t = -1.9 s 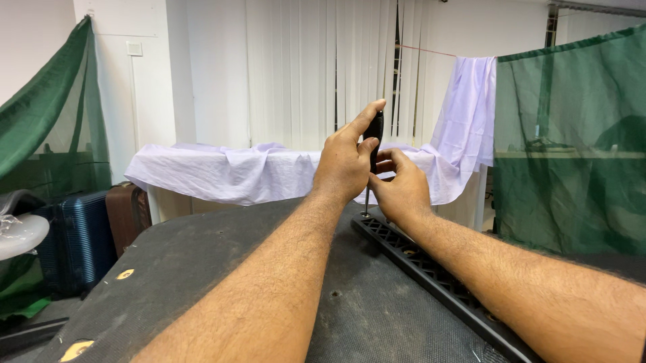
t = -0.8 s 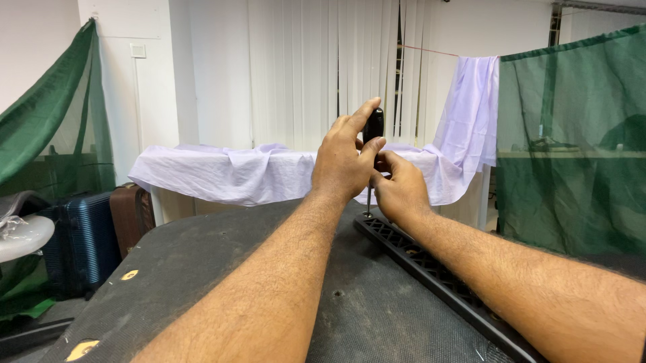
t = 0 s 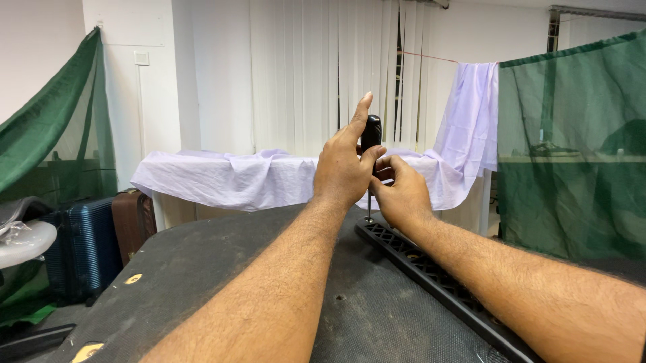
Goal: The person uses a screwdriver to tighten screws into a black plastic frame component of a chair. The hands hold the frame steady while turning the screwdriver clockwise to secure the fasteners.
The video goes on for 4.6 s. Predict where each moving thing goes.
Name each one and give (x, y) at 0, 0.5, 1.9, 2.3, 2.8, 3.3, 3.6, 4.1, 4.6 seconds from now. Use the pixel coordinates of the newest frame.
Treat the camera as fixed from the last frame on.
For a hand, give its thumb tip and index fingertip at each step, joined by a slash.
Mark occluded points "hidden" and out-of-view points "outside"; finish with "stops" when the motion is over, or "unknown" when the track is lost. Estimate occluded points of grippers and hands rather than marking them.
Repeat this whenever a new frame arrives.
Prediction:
left hand: (383, 146)/(371, 93) (368, 148)/(377, 107) (374, 144)/(380, 107) (378, 143)/(381, 108) (379, 144)/(381, 103) (374, 142)/(379, 102) (379, 142)/(381, 108) (373, 141)/(379, 103) (382, 143)/(374, 108)

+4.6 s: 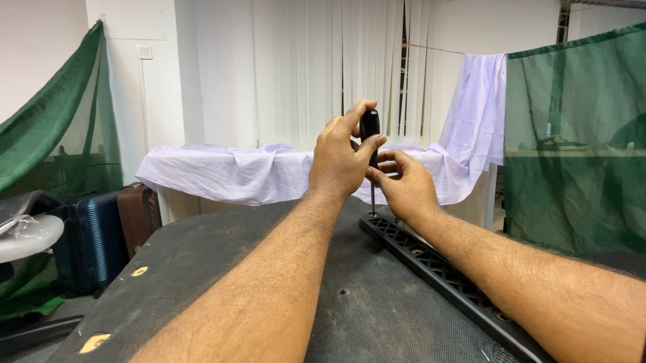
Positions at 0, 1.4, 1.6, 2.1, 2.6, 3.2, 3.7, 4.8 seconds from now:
left hand: (383, 137)/(374, 101) (378, 137)/(386, 101) (377, 133)/(382, 97) (385, 138)/(382, 104) (385, 135)/(383, 106) (376, 132)/(384, 92) (387, 135)/(384, 104) (383, 133)/(375, 105)

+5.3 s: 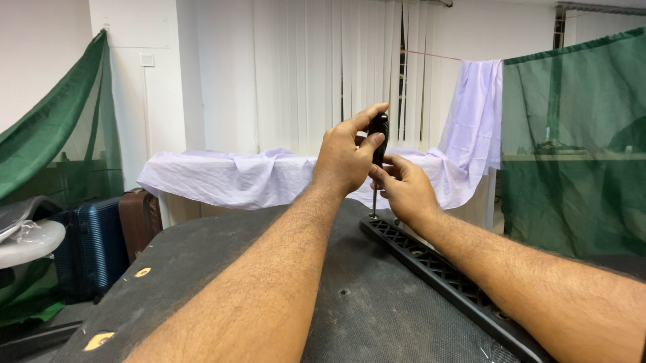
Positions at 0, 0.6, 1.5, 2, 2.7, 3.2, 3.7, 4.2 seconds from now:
left hand: (380, 134)/(386, 104) (376, 131)/(381, 99) (374, 138)/(383, 105) (382, 138)/(387, 100) (389, 142)/(366, 115) (377, 136)/(378, 105) (376, 141)/(375, 107) (381, 134)/(387, 99)

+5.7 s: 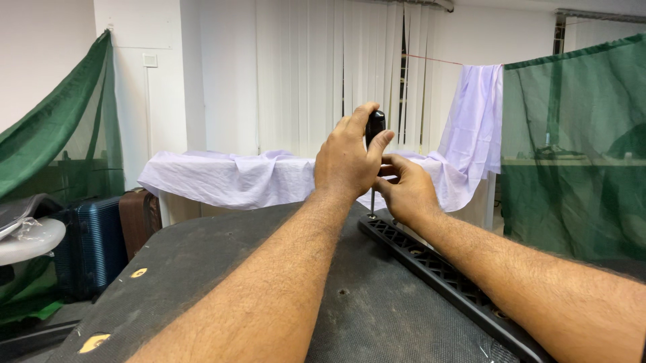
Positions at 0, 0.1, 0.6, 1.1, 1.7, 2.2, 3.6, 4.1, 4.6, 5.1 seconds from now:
left hand: (388, 135)/(374, 105) (381, 130)/(379, 93) (377, 136)/(381, 104) (377, 133)/(362, 109) (382, 133)/(370, 112) (379, 132)/(383, 104) (393, 143)/(380, 115) (394, 135)/(394, 106) (380, 135)/(387, 96) (392, 138)/(383, 105)

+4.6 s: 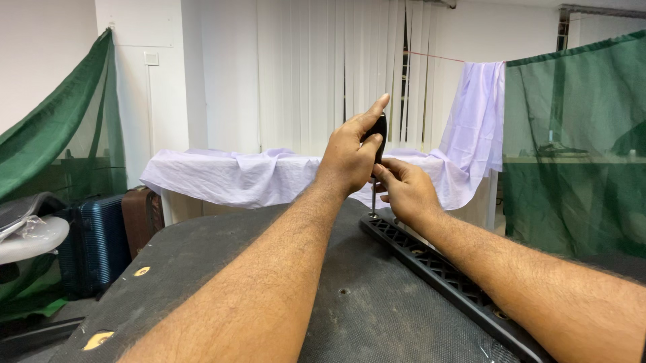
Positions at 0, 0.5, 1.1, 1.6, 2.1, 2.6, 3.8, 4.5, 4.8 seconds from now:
left hand: (380, 134)/(388, 94) (393, 137)/(384, 103) (398, 139)/(383, 112) (387, 137)/(388, 108) (379, 134)/(388, 97) (384, 135)/(381, 103) (380, 138)/(388, 97) (385, 133)/(393, 99) (390, 136)/(393, 107)

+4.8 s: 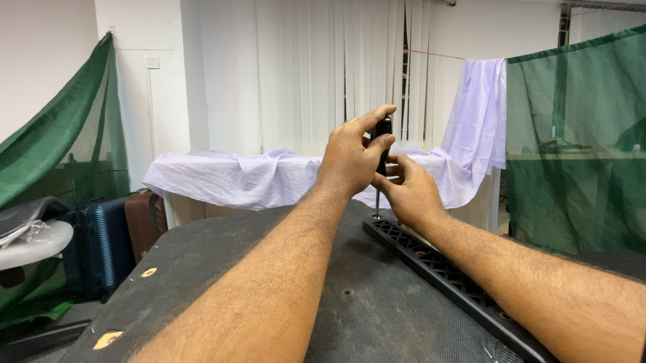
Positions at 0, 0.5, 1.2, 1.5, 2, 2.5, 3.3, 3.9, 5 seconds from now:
black-handled screwdriver: (381, 164) (382, 161) (381, 161) (378, 162) (379, 162) (377, 159) (382, 157) (381, 154) (382, 151)
left hand: (391, 135)/(394, 106) (386, 132)/(390, 93) (384, 134)/(394, 104) (393, 135)/(388, 109) (378, 137)/(387, 105) (387, 132)/(387, 102) (400, 130)/(397, 103) (391, 127)/(391, 98) (387, 123)/(393, 91)
right hand: (371, 175)/(381, 162) (377, 168)/(373, 163) (379, 165)/(373, 167) (372, 176)/(375, 166) (371, 171)/(372, 162) (366, 173)/(372, 157) (370, 170)/(381, 157) (369, 166)/(381, 152) (371, 161)/(372, 151)

